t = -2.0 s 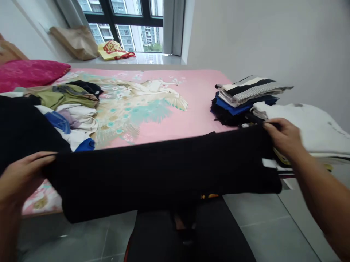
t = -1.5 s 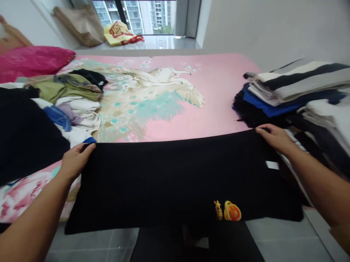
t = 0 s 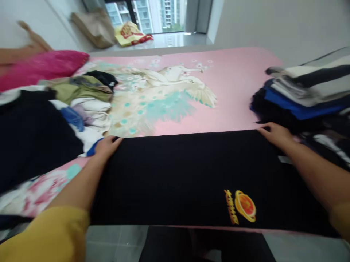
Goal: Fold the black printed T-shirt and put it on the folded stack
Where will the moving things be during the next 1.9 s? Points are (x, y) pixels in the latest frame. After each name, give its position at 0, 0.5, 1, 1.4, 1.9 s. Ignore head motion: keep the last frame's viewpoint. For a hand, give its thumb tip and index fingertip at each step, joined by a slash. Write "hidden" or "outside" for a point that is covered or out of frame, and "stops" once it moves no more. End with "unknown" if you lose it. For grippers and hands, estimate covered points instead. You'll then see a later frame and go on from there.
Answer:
black printed T-shirt: (194, 178) (172, 178) (180, 174) (183, 172) (196, 176)
left hand: (124, 138)/(119, 141) (146, 153)/(147, 141) (160, 157)/(160, 142) (173, 166)/(172, 150) (82, 186)/(91, 176)
right hand: (258, 130)/(260, 129) (223, 156)/(218, 142) (303, 152)/(286, 137) (245, 175)/(244, 158) (257, 173)/(260, 158)

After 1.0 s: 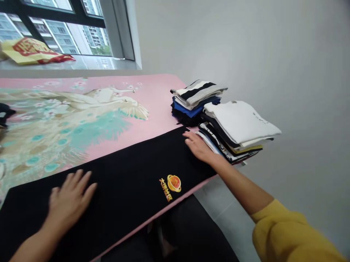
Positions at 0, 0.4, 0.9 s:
black printed T-shirt: (126, 193) (132, 191) (147, 187)
left hand: (95, 186)/(94, 171) (115, 188)/(112, 173) outside
right hand: (186, 141)/(181, 134) (172, 167)/(171, 155) (182, 162)/(184, 151)

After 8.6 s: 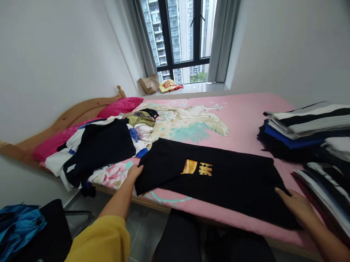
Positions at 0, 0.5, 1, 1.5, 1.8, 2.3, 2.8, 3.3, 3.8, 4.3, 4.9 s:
black printed T-shirt: (211, 178) (213, 185) (210, 183) (210, 181) (208, 181) (209, 179) (206, 177) (205, 180) (197, 178) (206, 179) (203, 179)
left hand: (143, 166)/(141, 169) (141, 179)/(140, 178) (144, 182)/(143, 179) (160, 161)/(157, 159) (160, 161)/(160, 163) (161, 144)/(159, 146) (164, 149)/(164, 145) (151, 185)/(150, 183) (147, 197)/(153, 184) (159, 153)/(157, 151) (140, 181)/(135, 183)

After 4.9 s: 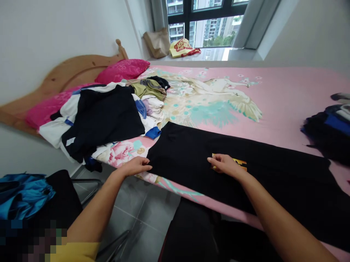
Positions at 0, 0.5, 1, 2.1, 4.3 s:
black printed T-shirt: (235, 175) (236, 173) (233, 167) (228, 165) (236, 165)
left hand: (151, 167)/(145, 168) (154, 163)/(147, 168) (185, 148)/(184, 144) (221, 176)/(227, 169) (301, 182)/(291, 162)
right hand: (208, 158)/(212, 164) (226, 171)/(228, 173) (328, 205)/(325, 195) outside unknown

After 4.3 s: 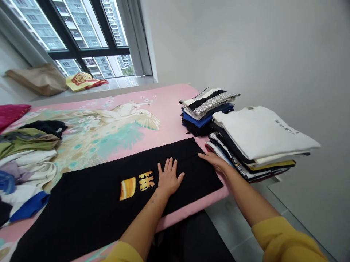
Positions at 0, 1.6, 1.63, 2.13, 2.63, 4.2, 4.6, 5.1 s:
black printed T-shirt: (139, 191) (109, 204) (109, 205) (110, 203) (117, 203) (77, 231) (69, 239) (83, 231)

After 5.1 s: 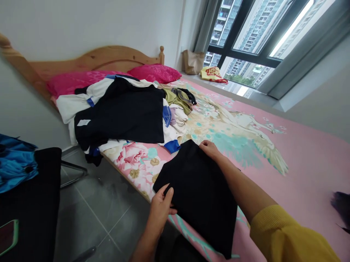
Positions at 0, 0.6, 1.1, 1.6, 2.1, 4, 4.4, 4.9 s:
black printed T-shirt: (200, 193) (201, 193) (200, 190) (197, 188) (200, 183) outside (287, 216) (281, 245)
left hand: (174, 187)/(169, 183) (174, 192)/(171, 185) (179, 195)/(186, 182) (166, 193)/(164, 176) outside/(229, 224) (298, 133)/(281, 133) (236, 220)/(237, 223) (224, 247)/(222, 247)
right hand: (200, 146)/(200, 147) (201, 142)/(201, 142) (191, 156)/(187, 150) (205, 153)/(210, 147) (232, 172)/(230, 173) outside outside outside

